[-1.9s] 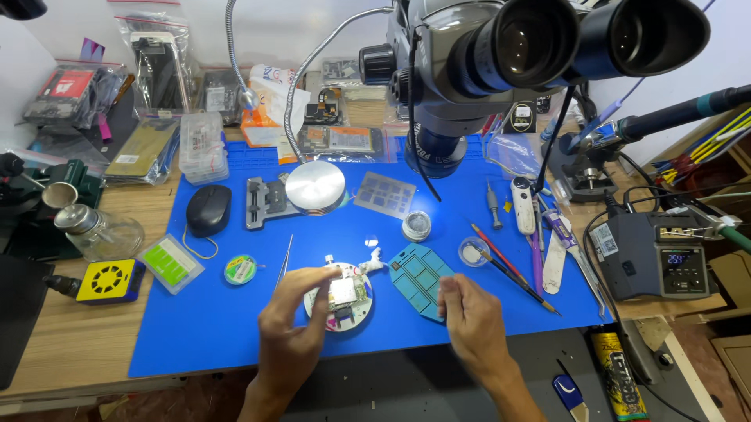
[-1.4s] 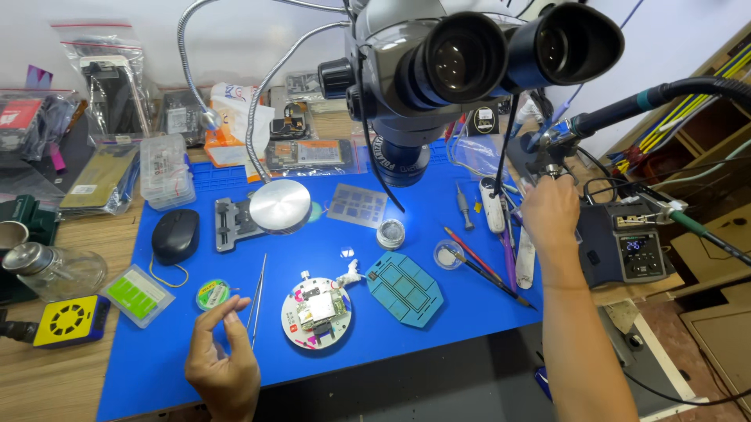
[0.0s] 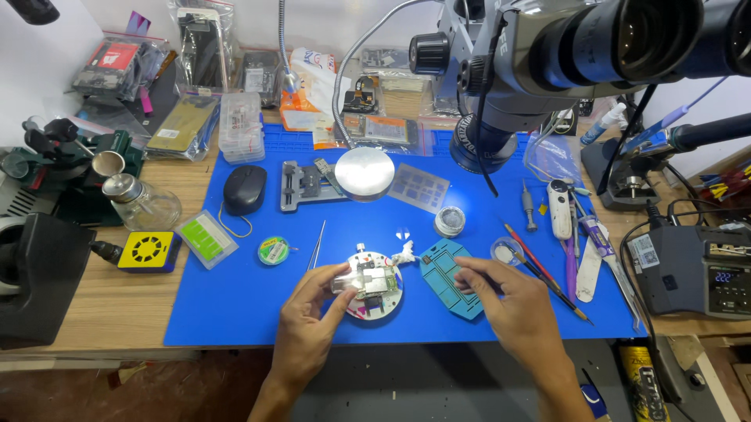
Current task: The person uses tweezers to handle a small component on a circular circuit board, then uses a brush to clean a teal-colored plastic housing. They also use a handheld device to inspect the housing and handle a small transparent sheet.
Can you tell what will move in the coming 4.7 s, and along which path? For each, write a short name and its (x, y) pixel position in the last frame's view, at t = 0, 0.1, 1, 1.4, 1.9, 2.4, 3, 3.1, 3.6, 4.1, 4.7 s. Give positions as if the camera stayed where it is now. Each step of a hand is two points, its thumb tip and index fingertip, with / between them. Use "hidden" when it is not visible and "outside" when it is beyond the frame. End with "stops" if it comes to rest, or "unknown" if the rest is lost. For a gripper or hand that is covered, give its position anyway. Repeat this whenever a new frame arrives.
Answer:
small clear plastic bottle: (349, 284) (352, 281) (366, 280) (368, 280) (353, 276) (342, 276) (340, 277) (339, 275) (274, 272) (291, 310) (228, 319)
left hand: (352, 294)/(350, 265) (356, 293)/(356, 263) (365, 290)/(366, 258) (365, 289)/(369, 257) (355, 284)/(349, 250) (347, 283)/(337, 253) (346, 285)/(335, 254) (345, 287)/(334, 257) (271, 286)/(269, 257) (310, 303)/(308, 288) (263, 302)/(267, 298)
right hand: (466, 277)/(456, 259) (468, 281)/(462, 270) (482, 284)/(474, 262) (468, 290)/(468, 286) (453, 289)/(451, 284) (444, 265)/(439, 248) (429, 279)/(426, 272) (442, 279)/(438, 276) (433, 280)/(433, 279) (339, 306)/(336, 300) (297, 286)/(304, 270)

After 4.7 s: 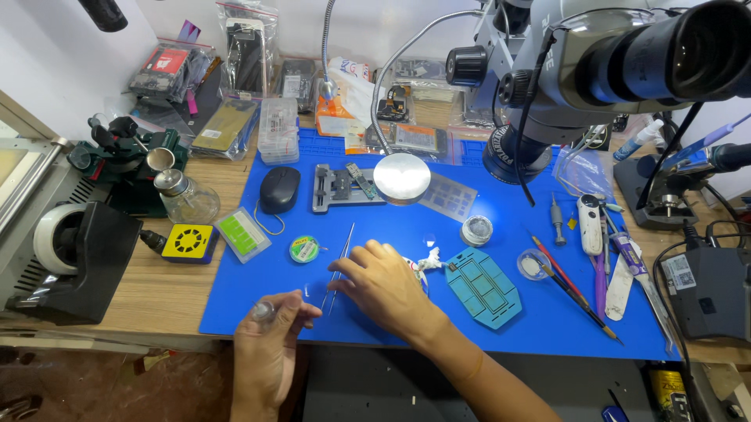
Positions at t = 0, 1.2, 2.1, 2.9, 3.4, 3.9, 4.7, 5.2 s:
small clear plastic bottle: (263, 313) (326, 315) (372, 316) (363, 314) (374, 317) (374, 316) (338, 295) (338, 296)
metal tweezers: (340, 265) (459, 274) (489, 323) (487, 324) (484, 316) (489, 316) (480, 307) (479, 310)
left hand: (296, 299)/(300, 295) (365, 308)/(370, 303) (410, 317)/(408, 306) (401, 314)/(409, 311) (411, 326)/(420, 313) (411, 320)/(419, 306) (364, 281)/(367, 284) (365, 284)/(358, 304)
right hand: (328, 286)/(336, 270) (467, 298)/(457, 270) (457, 332)/(472, 317) (461, 333)/(474, 320) (464, 329)/(476, 315) (471, 325)/(482, 316) (456, 307)/(466, 305) (454, 311)/(462, 305)

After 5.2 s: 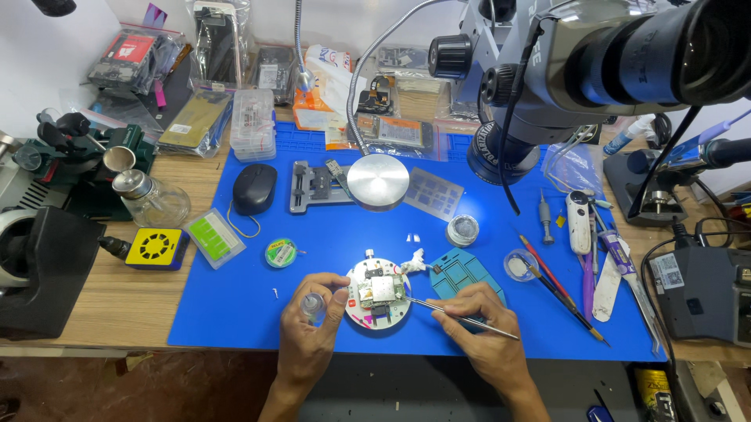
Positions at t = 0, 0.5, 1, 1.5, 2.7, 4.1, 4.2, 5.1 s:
small clear plastic bottle: (312, 306) (325, 290) (350, 287) (358, 284) (378, 290) (365, 289) (367, 289) (377, 290)
left hand: (341, 292)/(334, 313) (334, 295)/(340, 278) (359, 301)/(350, 277) (360, 297)/(360, 271) (366, 301)/(379, 281) (358, 297)/(361, 274) (358, 297)/(364, 274) (365, 304)/(376, 282)
right hand: (436, 318)/(444, 312) (437, 318)/(445, 311) (437, 315)/(444, 309) (438, 316)/(447, 313) (447, 310)/(459, 306) (435, 318)/(442, 310) (432, 319)/(438, 312) (441, 316)/(449, 312)

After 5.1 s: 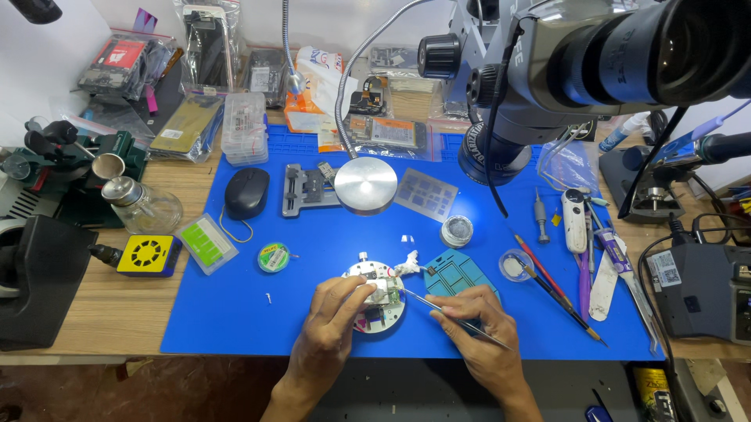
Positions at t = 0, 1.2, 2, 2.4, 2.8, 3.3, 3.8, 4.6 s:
small clear plastic bottle: (370, 293) (360, 291) (315, 296) (342, 309) (335, 286) (333, 287) (333, 288) (315, 289)
metal tweezers: (455, 319) (450, 322) (450, 320) (455, 323) (451, 330) (428, 335) stops
round white holder with circuit board: (372, 297) (372, 297) (372, 297) (370, 297) (362, 283) (359, 278) stops
left hand: (358, 307)/(369, 284) (353, 300)/(357, 280) (326, 310)/(321, 285) (404, 336)/(341, 293) (375, 330)/(338, 273) (367, 318)/(337, 276) (368, 315)/(337, 276) (326, 298)/(321, 279)
right hand: (434, 318)/(442, 314) (430, 325)/(436, 318) (429, 318)/(434, 312) (431, 322)/(439, 318) (431, 326)/(442, 325) (406, 329)/(411, 325) (401, 330)/(407, 327) (405, 324)/(408, 321)

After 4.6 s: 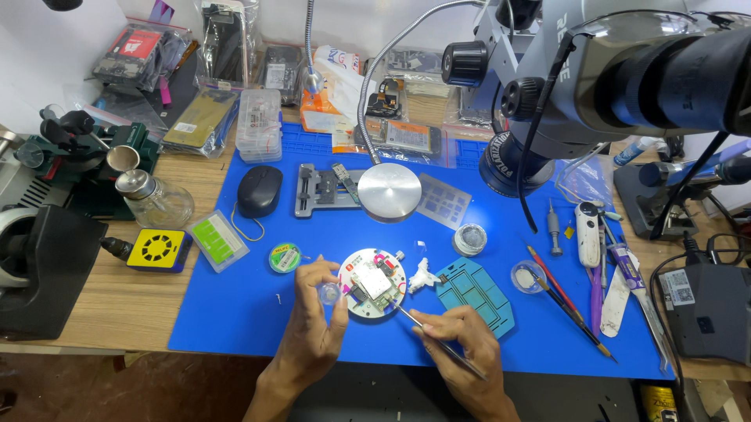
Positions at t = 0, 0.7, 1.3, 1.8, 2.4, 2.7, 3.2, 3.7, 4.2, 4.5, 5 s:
small clear plastic bottle: (330, 293) (350, 302) (354, 304) (353, 299) (352, 299) (351, 301) (351, 301) (355, 304) (356, 304) (353, 299) (328, 293)
left hand: (340, 302)/(336, 283) (352, 316)/(356, 289) (354, 314)/(365, 293) (344, 310)/(349, 286) (346, 312)/(352, 286) (348, 311)/(353, 287) (348, 311)/(353, 288) (356, 315)/(361, 290) (356, 314)/(367, 294) (347, 311)/(349, 286) (335, 306)/(328, 279)
right hand: (419, 333)/(424, 331) (430, 333)/(440, 329) (423, 337)/(432, 334) (422, 335)/(421, 332) (421, 333)/(421, 330) (410, 341)/(414, 338) (420, 335)/(419, 330) (428, 335)/(435, 331) (424, 338)/(428, 334) (422, 335)/(422, 331) (412, 345)/(418, 339)

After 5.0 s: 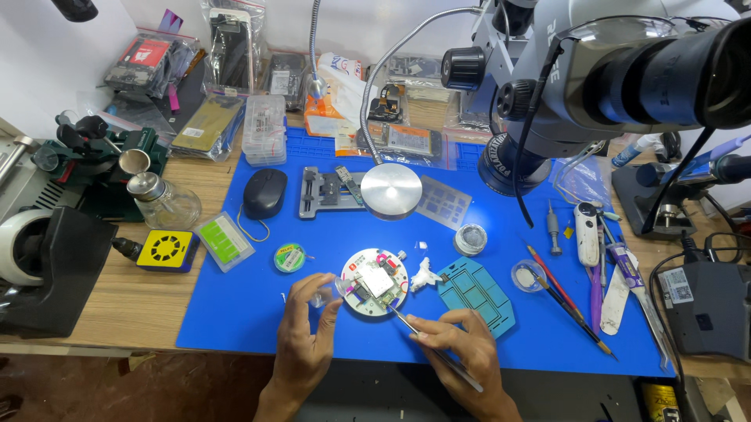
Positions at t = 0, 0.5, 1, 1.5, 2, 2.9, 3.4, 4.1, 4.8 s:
small clear plastic bottle: (330, 292) (322, 294) (328, 297) (361, 311) (365, 314) (343, 299) (333, 296) stops
metal tweezers: (437, 349) (434, 345) (441, 341) (439, 341) (450, 336) (446, 335) (436, 347) (441, 341) (434, 344)
left hand: (336, 305)/(329, 278) (326, 306)/(321, 278) (332, 309)/(329, 283) (358, 322)/(370, 298) (365, 324)/(374, 301) (340, 311)/(351, 286) (331, 304)/(340, 279) stops
right hand: (412, 342)/(418, 336) (415, 337)/(416, 329) (417, 339)/(428, 330) (412, 342)/(424, 328) (425, 331)/(435, 326) (420, 330)/(429, 325) (413, 340)/(418, 336) stops

